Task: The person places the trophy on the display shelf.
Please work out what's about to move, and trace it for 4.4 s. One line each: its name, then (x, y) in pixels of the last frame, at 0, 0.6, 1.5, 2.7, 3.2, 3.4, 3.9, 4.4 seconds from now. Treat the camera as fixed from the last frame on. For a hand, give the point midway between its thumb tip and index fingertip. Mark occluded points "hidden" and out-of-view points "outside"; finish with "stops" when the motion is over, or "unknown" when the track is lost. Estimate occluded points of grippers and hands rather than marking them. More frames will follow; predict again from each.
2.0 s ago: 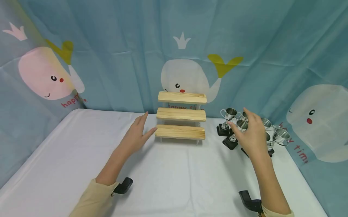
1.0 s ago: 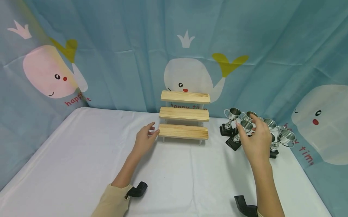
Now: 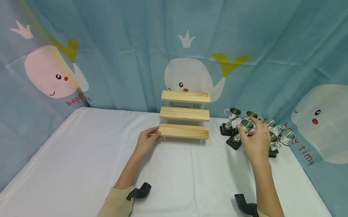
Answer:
small silver trophy with black base: (240, 134) (238, 134) (237, 133) (234, 129) (232, 128) (231, 126) (227, 120) (222, 113)
right hand: (244, 121) (243, 124) (241, 122) (238, 119) (236, 119) (235, 117) (229, 111) (223, 103)

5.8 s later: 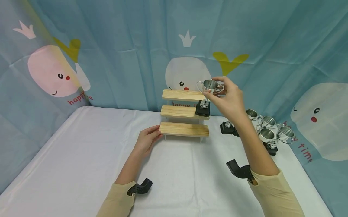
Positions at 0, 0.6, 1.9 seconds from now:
small silver trophy with black base: (207, 97) (199, 91) (184, 82)
right hand: (206, 85) (198, 78) (180, 69)

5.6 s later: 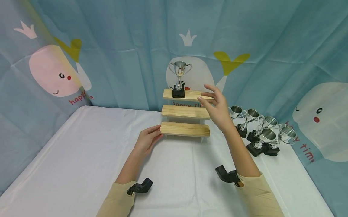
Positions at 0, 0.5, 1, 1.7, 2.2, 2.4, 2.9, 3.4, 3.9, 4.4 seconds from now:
right hand: (198, 91) (208, 101) (221, 109) (239, 113) (252, 115) (259, 116) (274, 118) (276, 125) (269, 131) (266, 133)

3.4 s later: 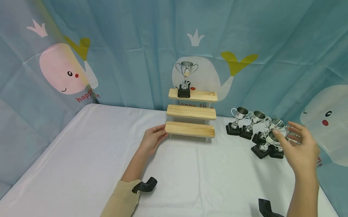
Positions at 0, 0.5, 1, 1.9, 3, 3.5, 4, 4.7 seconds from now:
small silver trophy with black base: (267, 143) (267, 143) (267, 144) (265, 143) (247, 139) (238, 139) (233, 136) (231, 128)
right hand: (283, 127) (275, 133) (273, 135) (271, 134) (250, 131) (241, 131) (236, 128) (234, 117)

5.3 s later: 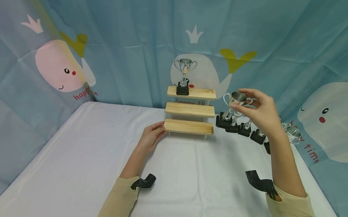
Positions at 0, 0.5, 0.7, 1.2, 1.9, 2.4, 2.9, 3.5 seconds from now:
small silver trophy with black base: (231, 109) (228, 97) (227, 93) (222, 86) (215, 81) (211, 79) (209, 79) (207, 78)
right hand: (234, 98) (230, 84) (229, 79) (223, 72) (215, 66) (210, 65) (208, 65) (207, 63)

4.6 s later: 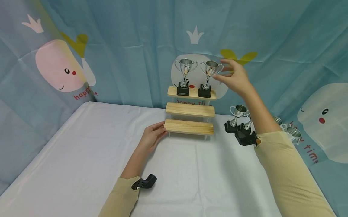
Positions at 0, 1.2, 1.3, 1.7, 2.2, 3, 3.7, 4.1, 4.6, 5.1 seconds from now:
right hand: (214, 66) (219, 85) (220, 85) (224, 88) (228, 94) (237, 106) (242, 108) (241, 106) (240, 105) (235, 108)

